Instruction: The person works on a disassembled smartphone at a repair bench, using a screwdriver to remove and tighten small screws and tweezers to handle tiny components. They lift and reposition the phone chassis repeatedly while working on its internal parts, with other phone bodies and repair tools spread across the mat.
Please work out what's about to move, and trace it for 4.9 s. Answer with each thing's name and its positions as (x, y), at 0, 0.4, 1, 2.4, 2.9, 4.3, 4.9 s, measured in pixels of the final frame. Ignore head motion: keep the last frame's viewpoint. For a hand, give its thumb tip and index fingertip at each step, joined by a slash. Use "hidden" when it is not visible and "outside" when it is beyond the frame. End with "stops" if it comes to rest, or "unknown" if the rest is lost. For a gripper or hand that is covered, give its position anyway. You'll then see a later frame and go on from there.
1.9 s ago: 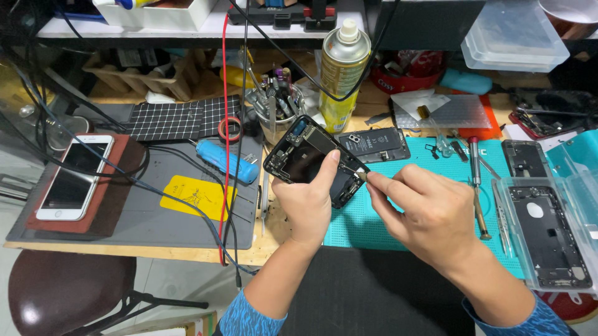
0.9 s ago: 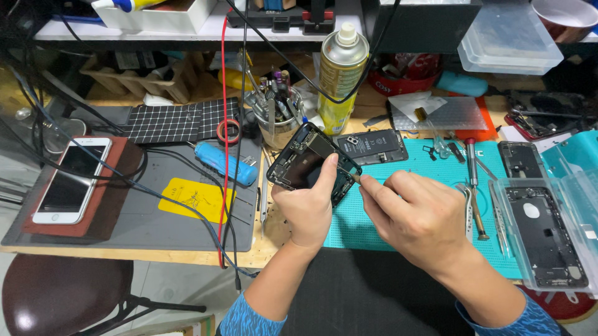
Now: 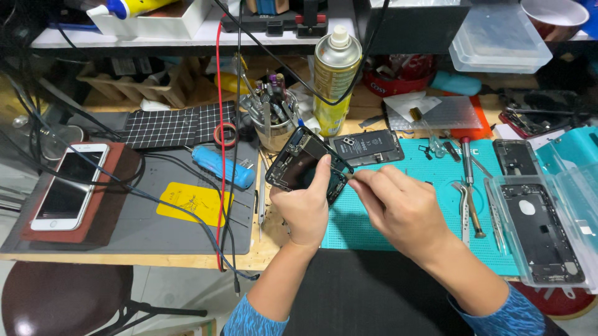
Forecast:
black opened smartphone chassis: (309, 167) (303, 167) (301, 167) (337, 181) (340, 192) (343, 194) (338, 199)
brass-handled precision screwdriver: (356, 178) (363, 188) (349, 185) (456, 164) (467, 169) (402, 193) (400, 196)
left hand: (327, 160)/(319, 155) (322, 159)/(313, 154) (318, 159)/(309, 155) (334, 161)/(334, 152) (333, 178)/(329, 159) (356, 191)/(347, 180) (352, 195)/(345, 183)
right hand: (352, 184)/(355, 172) (348, 191)/(352, 175) (349, 193)/(348, 181) (441, 161)/(449, 149) (454, 172)/(456, 163) (389, 199)/(385, 185) (388, 198)/(381, 189)

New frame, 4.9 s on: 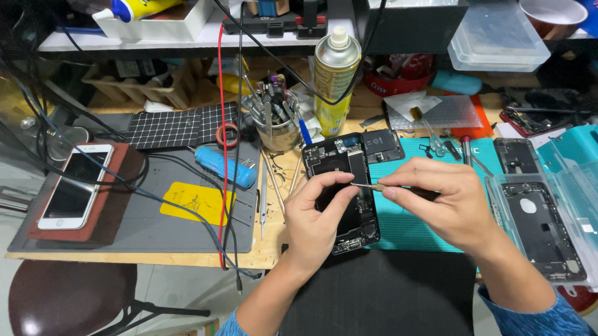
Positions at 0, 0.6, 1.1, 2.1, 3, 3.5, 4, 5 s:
black opened smartphone chassis: (341, 194) (342, 197) (345, 198) (351, 204) (336, 182) (336, 184) (336, 181) (328, 174)
brass-handled precision screwdriver: (402, 190) (405, 191) (402, 193) (406, 191) (386, 185) (381, 184) (374, 185) (369, 179)
left hand: (354, 190)/(347, 178) (349, 189)/(346, 180) (354, 191)/(348, 182) (360, 197)/(360, 188) (329, 180)/(338, 174) (329, 181)/(340, 174) (331, 188)/(346, 179) (325, 182)/(340, 171)
right hand: (391, 193)/(383, 184) (394, 193)/(389, 184) (390, 195)/(386, 183) (397, 199)/(392, 187) (388, 193)/(385, 182) (382, 192)/(380, 182) (378, 198)/(377, 185) (363, 184)/(365, 165)

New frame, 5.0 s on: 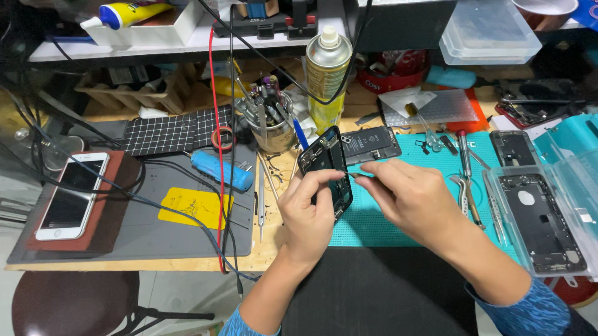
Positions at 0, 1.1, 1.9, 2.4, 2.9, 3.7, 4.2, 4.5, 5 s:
black opened smartphone chassis: (325, 175) (323, 172) (318, 178) (337, 192) (345, 199) (340, 217) stops
brass-handled precision screwdriver: (366, 178) (364, 184) (363, 179) (399, 159) (402, 163) (393, 171) stops
left hand: (322, 183)/(337, 171) (320, 184)/(335, 179) (310, 174)/(319, 168) (333, 183)/(331, 180) (346, 189)/(310, 138) (345, 184)/(333, 157) (343, 185)/(329, 159) (340, 183)/(326, 158) (335, 183)/(325, 161)
right hand: (360, 184)/(361, 164) (354, 188)/(361, 181) (358, 184)/(357, 170) (363, 169)/(367, 162) (366, 173)/(368, 170) (360, 185)/(361, 180) stops

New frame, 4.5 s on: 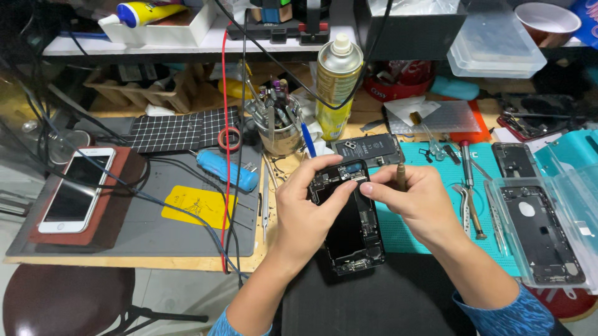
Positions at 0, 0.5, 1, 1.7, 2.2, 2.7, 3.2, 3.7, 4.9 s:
black opened smartphone chassis: (347, 217) (348, 218) (356, 206) (334, 194) (335, 180) (343, 177) (339, 181) stops
brass-handled precision screwdriver: (401, 176) (401, 177) (403, 155) (466, 177) (450, 191) (444, 192) (435, 185) (401, 193) (395, 196)
left hand: (352, 184)/(338, 159) (346, 183)/(337, 162) (342, 184)/(346, 177) (318, 178)/(323, 162) (323, 180)/(328, 164) (340, 185)/(342, 168) (345, 188)/(340, 168) (357, 193)/(346, 182) (350, 196)/(346, 189)
right hand: (368, 188)/(370, 187) (368, 190)/(370, 187) (383, 166)/(380, 164) (458, 181)/(452, 170) (439, 196)/(434, 188) (432, 195)/(431, 191) (424, 189)/(419, 182) (388, 199)/(382, 185) (384, 200)/(378, 189)

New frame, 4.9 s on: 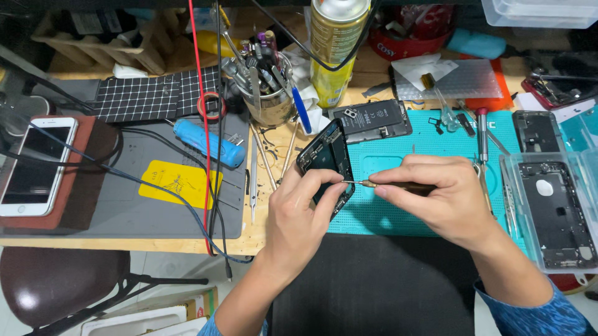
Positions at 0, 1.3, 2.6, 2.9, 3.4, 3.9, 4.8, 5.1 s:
black opened smartphone chassis: (326, 170) (341, 166) (347, 169) (347, 167) (343, 166) stops
brass-handled precision screwdriver: (397, 187) (417, 164) (389, 157) (388, 154) (385, 153) (386, 150) (391, 154) (395, 153)
left hand: (341, 187)/(337, 179) (336, 141)/(332, 116) (335, 133)/(334, 118) (334, 131)/(333, 116) (335, 136)/(334, 116) (335, 135)/(332, 113) (334, 136)/(331, 115) (332, 134)/(328, 116)
right hand: (382, 191)/(376, 177) (401, 163)/(396, 144) (380, 159)/(377, 142) (378, 155)/(375, 140) (376, 155)/(373, 139) (377, 152)/(373, 137) (380, 154)/(379, 137) (385, 153)/(381, 137)

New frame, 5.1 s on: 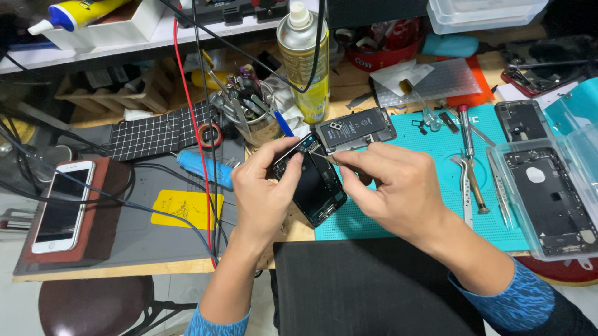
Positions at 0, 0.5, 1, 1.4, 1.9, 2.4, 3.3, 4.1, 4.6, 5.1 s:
black opened smartphone chassis: (310, 181) (309, 176) (319, 185) (335, 197) (337, 205) (334, 209) (336, 208) (343, 214) (347, 215) (350, 155)
brass-handled precision screwdriver: (351, 168) (366, 158) (372, 139) (368, 146) (372, 155) (366, 160) (371, 155) (363, 164) (359, 164) (347, 168)
left hand: (299, 156)/(294, 140) (300, 150)/(291, 134) (293, 146)/(291, 130) (313, 153)/(314, 140) (308, 163)/(301, 155) (302, 167)/(295, 164) (308, 171)/(303, 162) (298, 186)/(304, 184) (300, 187)/(303, 187) (299, 159)/(302, 159)
right hand: (343, 169)/(337, 155) (351, 156)/(348, 141) (349, 151)/(351, 146) (342, 164)/(346, 161) (345, 174)/(354, 177) (338, 180)/(349, 184) (342, 177)/(353, 180) (340, 186)/(348, 184) (337, 187)/(344, 185) (333, 176)/(324, 160)

